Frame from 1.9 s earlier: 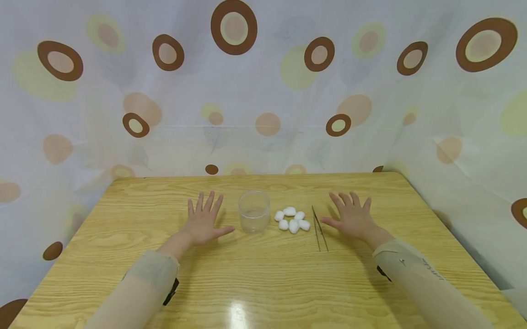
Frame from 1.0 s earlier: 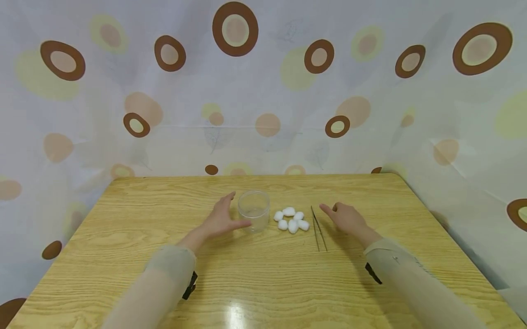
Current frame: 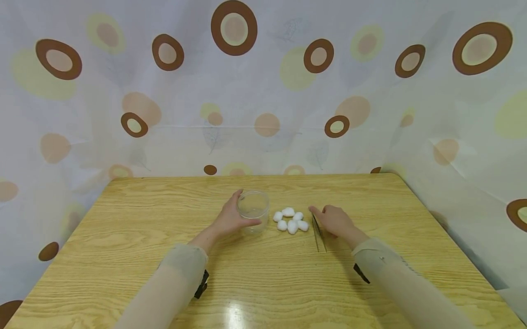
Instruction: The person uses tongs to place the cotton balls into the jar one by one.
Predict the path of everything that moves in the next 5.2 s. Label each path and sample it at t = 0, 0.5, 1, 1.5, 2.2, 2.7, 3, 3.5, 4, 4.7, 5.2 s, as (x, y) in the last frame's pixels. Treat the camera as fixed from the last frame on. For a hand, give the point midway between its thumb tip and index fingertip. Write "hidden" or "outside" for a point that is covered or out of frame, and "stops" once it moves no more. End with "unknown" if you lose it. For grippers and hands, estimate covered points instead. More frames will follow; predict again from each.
metal tongs: (317, 228) (317, 227) (317, 228) (323, 218) (330, 208) (327, 208) (323, 207) (326, 206) (332, 202) (321, 190) (302, 188)
white cotton ball: (298, 216) (298, 216) (298, 216) (298, 216) (298, 216) (298, 216) (297, 216) (300, 215) (307, 208) (293, 195) (273, 197)
right hand: (319, 213) (318, 223) (321, 224) (324, 212) (330, 203) (328, 202) (325, 202) (330, 199) (338, 197) (326, 184) (307, 183)

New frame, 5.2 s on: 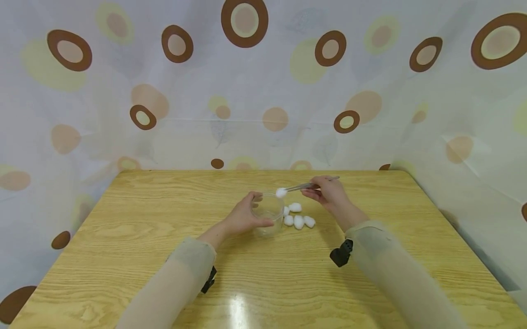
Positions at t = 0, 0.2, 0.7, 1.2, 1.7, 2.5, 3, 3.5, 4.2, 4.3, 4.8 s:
metal tongs: (310, 185) (306, 185) (298, 189) (310, 187) (324, 189) (321, 198) (322, 199) (330, 198) (331, 195) (330, 194) (318, 187)
white cotton ball: (281, 193) (276, 195) (269, 202) (265, 216) (261, 213) stops
white cotton ball: (296, 207) (296, 207) (296, 207) (296, 207) (296, 207) (296, 207) (296, 207) (302, 204) (301, 200) (300, 199) (288, 192)
right hand: (315, 179) (312, 180) (305, 183) (314, 179) (323, 183) (322, 193) (325, 193) (333, 192) (335, 190) (335, 189) (322, 181)

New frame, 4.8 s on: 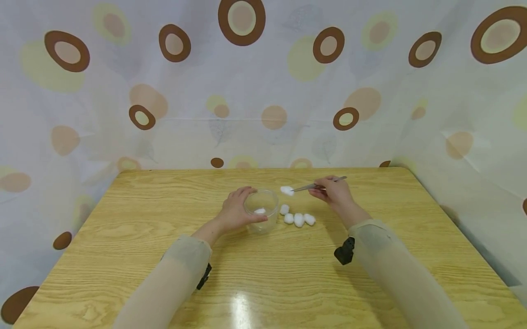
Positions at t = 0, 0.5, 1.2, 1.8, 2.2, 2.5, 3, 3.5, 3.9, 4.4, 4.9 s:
metal tongs: (318, 185) (306, 183) (297, 185) (314, 191) (311, 196) (307, 197) (308, 196) (314, 194) (316, 193) (317, 184) (303, 180)
white cotton ball: (287, 190) (273, 190) (267, 221) stops
white cotton ball: (284, 209) (284, 209) (284, 209) (284, 209) (284, 209) (284, 209) (284, 207) (288, 203) (290, 201) (288, 192) (274, 189)
right hand: (322, 179) (311, 177) (301, 179) (316, 185) (313, 191) (309, 193) (311, 192) (316, 189) (319, 188) (320, 181) (306, 176)

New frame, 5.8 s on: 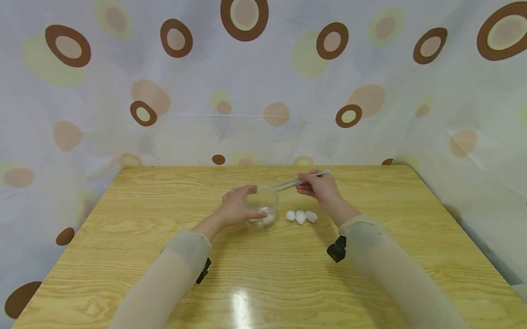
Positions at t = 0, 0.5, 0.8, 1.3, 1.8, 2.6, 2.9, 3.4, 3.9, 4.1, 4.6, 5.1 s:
metal tongs: (302, 180) (333, 190) (342, 195) (337, 201) (334, 202) (342, 198) (342, 193) (332, 182) (311, 177) (301, 178) (294, 179) (293, 179)
white cotton ball: (311, 217) (311, 217) (311, 217) (311, 217) (311, 217) (315, 210) (313, 201) (301, 190) (281, 186) (271, 187) (265, 188) (257, 205)
right hand: (307, 176) (335, 185) (340, 191) (336, 197) (333, 198) (342, 193) (343, 189) (333, 178) (313, 173) (304, 174) (298, 174) (297, 173)

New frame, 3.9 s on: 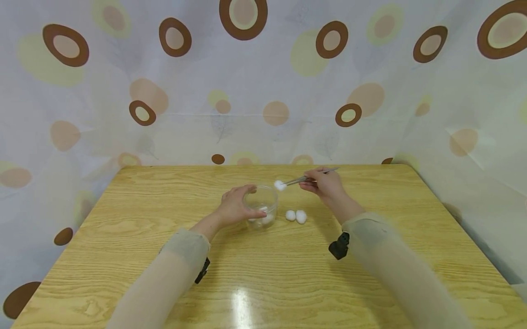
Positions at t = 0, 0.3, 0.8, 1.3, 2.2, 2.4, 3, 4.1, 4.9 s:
metal tongs: (310, 176) (300, 178) (294, 179) (293, 179) (323, 187) (327, 191) (323, 200) (333, 194) (327, 179)
white cotton ball: (280, 186) (271, 187) (265, 188) (256, 205) (256, 205) (256, 205) (256, 205) (256, 205) (261, 205)
white cotton ball: (301, 217) (301, 217) (301, 217) (301, 217) (301, 217) (301, 217) (301, 217) (304, 207) (296, 186)
right hand: (313, 172) (304, 173) (298, 173) (297, 172) (324, 182) (328, 186) (324, 196) (333, 190) (331, 174)

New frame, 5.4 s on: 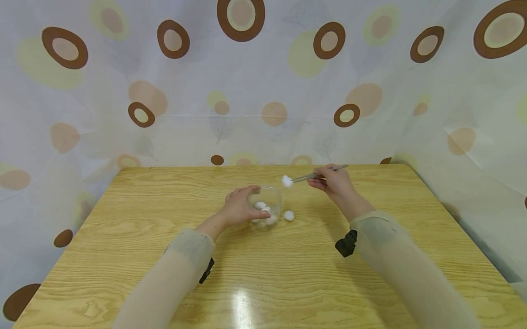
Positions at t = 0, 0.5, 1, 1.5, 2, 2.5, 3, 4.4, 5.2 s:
metal tongs: (319, 174) (307, 172) (299, 174) (300, 175) (313, 184) (318, 194) (309, 197) (330, 187) (326, 174)
white cotton ball: (287, 181) (276, 181) (268, 183) hidden hidden hidden hidden hidden hidden
white cotton ball: (289, 216) (289, 216) (289, 216) (289, 216) (289, 216) (289, 216) (288, 216) (302, 196) (296, 180)
right hand: (322, 170) (310, 168) (302, 169) (303, 170) (316, 177) (317, 190) (310, 194) (332, 183) (327, 170)

